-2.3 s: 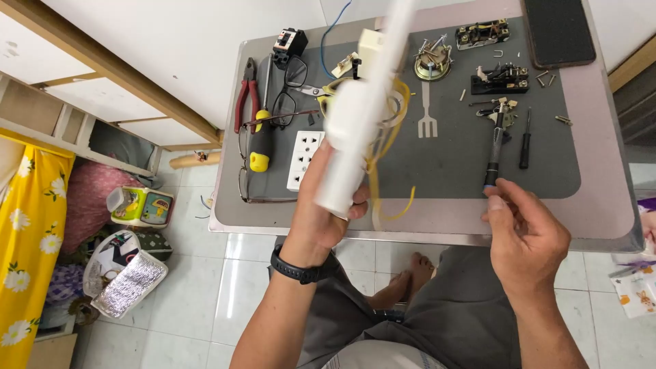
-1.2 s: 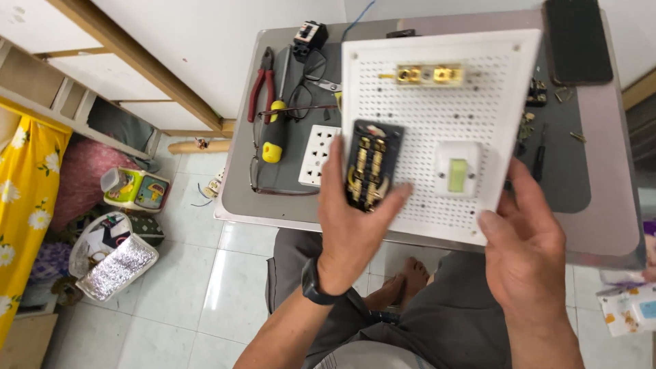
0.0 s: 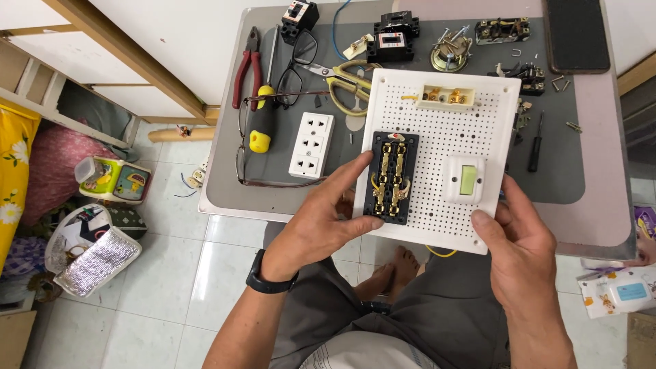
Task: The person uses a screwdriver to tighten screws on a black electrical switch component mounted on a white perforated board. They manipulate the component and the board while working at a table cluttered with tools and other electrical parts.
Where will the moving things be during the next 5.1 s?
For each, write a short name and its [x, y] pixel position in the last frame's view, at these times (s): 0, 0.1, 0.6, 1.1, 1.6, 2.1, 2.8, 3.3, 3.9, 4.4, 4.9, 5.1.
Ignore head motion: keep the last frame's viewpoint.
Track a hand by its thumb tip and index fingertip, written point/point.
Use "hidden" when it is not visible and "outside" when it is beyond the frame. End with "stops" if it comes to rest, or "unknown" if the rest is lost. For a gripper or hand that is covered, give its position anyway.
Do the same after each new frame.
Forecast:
gray screwdriver with blue cap: hidden hidden [509, 151] [509, 151] [509, 151] [509, 151] [509, 151] [509, 151] [517, 146] [541, 150] [571, 145] [580, 157]
left hand: [376, 224]/[368, 152] [376, 223]/[370, 154] [385, 214]/[368, 144] [400, 216]/[375, 131] [400, 218]/[370, 151] [316, 151]/[292, 113] [322, 202]/[319, 193] [325, 195]/[318, 206] [337, 188]/[353, 174] [341, 185]/[356, 171] [388, 156]/[393, 146] [501, 141]/[527, 112]
right hand: [478, 217]/[503, 175] [477, 215]/[504, 175] [478, 194]/[495, 168] [476, 196]/[493, 174] [490, 200]/[501, 186] [528, 180]/[547, 166] [521, 190]/[535, 167] [522, 176]/[537, 161] [532, 178]/[527, 152] [583, 171]/[580, 155] [607, 163]/[602, 149] [620, 162]/[612, 148]

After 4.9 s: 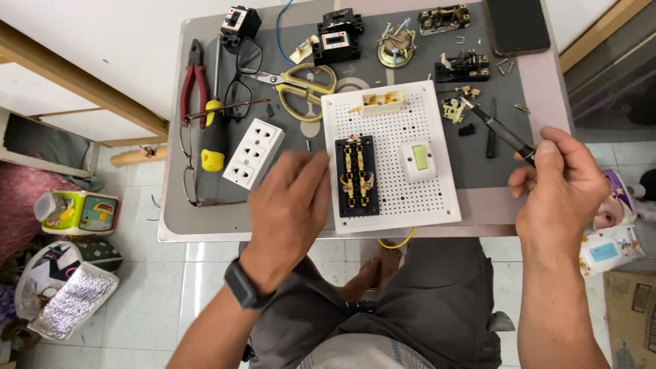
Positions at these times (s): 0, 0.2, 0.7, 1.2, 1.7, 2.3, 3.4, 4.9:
gray screwdriver with blue cap: [504, 133] [510, 146] [501, 176] [492, 207] [482, 239] [434, 236] [401, 222] [407, 217]
left hand: [328, 167]/[331, 156] [437, 138]/[454, 108] [371, 127]/[352, 140] [349, 223]/[340, 170] [357, 224]/[356, 140] [357, 222]/[341, 131] [357, 216]/[335, 125] [355, 209]/[337, 123]

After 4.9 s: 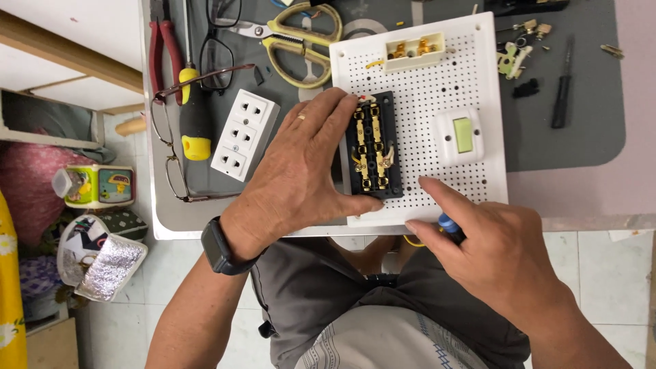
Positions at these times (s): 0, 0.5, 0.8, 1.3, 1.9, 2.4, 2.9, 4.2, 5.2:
gray screwdriver with blue cap: [451, 228] [448, 231] [442, 226] [435, 223] [459, 235] [539, 265] [552, 235] [401, 188] [338, 83]
brown thin-framed eyeglasses: [170, 150] [170, 150] [170, 150] [170, 150] [170, 150] [164, 163] stops
left hand: [379, 207]/[353, 97] [380, 209]/[358, 96] [380, 209]/[361, 98] [358, 201]/[332, 85] [289, 182]/[299, 184] [160, 226]/[156, 226] [312, 250]/[315, 234] [339, 176]/[338, 139] [361, 172]/[329, 114]
right hand: [416, 219]/[430, 186] [416, 225]/[418, 185] [409, 217]/[410, 180] [405, 207]/[409, 181] [434, 209]/[426, 175] [619, 206]/[581, 163] [607, 232]/[636, 161] [384, 194]/[360, 157] [330, 86]/[322, 70]

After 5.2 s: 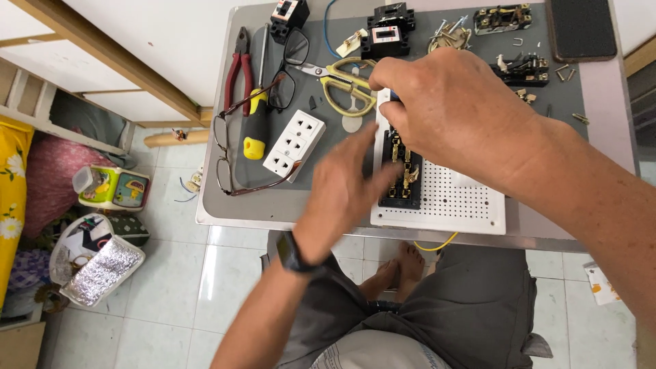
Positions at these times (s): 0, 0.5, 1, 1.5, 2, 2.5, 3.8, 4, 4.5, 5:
gray screwdriver with blue cap: [396, 98] [403, 101] [406, 100] [412, 101] [407, 96] [401, 109] [414, 100] [420, 102] [426, 100] [412, 105]
left hand: [396, 171]/[378, 125] [423, 209]/[396, 169] [399, 210]/[399, 167] [382, 200]/[405, 172] [385, 205]/[406, 173] [383, 206]/[405, 173] [436, 219]/[400, 175] [427, 208]/[400, 178] stops
right hand: [391, 98]/[385, 89] [399, 92]/[383, 78] [408, 86]/[403, 83] [408, 98]/[406, 83] [396, 96]/[410, 83] [402, 80]/[426, 85] [404, 81]/[433, 90] [417, 91]/[430, 77] [421, 88]/[442, 85] [395, 99]/[412, 81]

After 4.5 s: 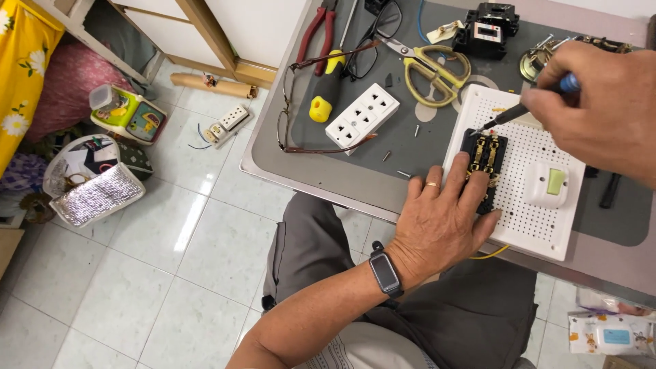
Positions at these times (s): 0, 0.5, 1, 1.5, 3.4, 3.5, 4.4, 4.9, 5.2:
gray screwdriver with blue cap: [525, 106] [518, 106] [516, 99] [528, 100] hidden hidden [639, 212] [640, 213] [635, 182]
small silver screw: [474, 133] hidden hidden hidden hidden hidden [517, 174] [515, 174] hidden
left hand: [497, 211]/[481, 178] [498, 210]/[482, 176] [500, 209]/[483, 175] [501, 210]/[483, 176] [395, 134]/[402, 145] [410, 119]/[422, 131] [497, 176]/[544, 140] [496, 174]/[551, 141] [488, 162]/[540, 126]
right hand: [526, 91]/[548, 94] [504, 94]/[524, 81] [510, 82]/[514, 52] [530, 86]/[527, 42] unknown

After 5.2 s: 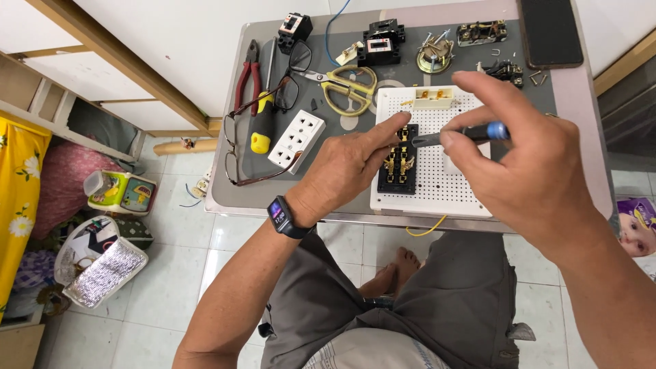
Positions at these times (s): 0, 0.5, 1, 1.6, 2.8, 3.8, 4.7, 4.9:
gray screwdriver with blue cap: [456, 136] [445, 119] [409, 110] [398, 105] [446, 98] [446, 110] [410, 93] [401, 98]
small silver screw: hidden hidden hidden [360, 129] [387, 121] [386, 126] [380, 122] [375, 127]
left hand: [385, 150]/[400, 112] [384, 149]/[397, 101] [401, 197]/[388, 174] [365, 163]/[353, 133] [368, 125]/[385, 97] [379, 131]/[385, 87] [362, 134]/[368, 99] [392, 189]/[387, 164]
right hand: [452, 137]/[458, 81] [440, 119]/[439, 67] [406, 105]/[399, 62] [397, 101]/[388, 57] [442, 90]/[445, 43] [444, 102]/[438, 51] [410, 87]/[392, 35] [399, 96]/[382, 46]

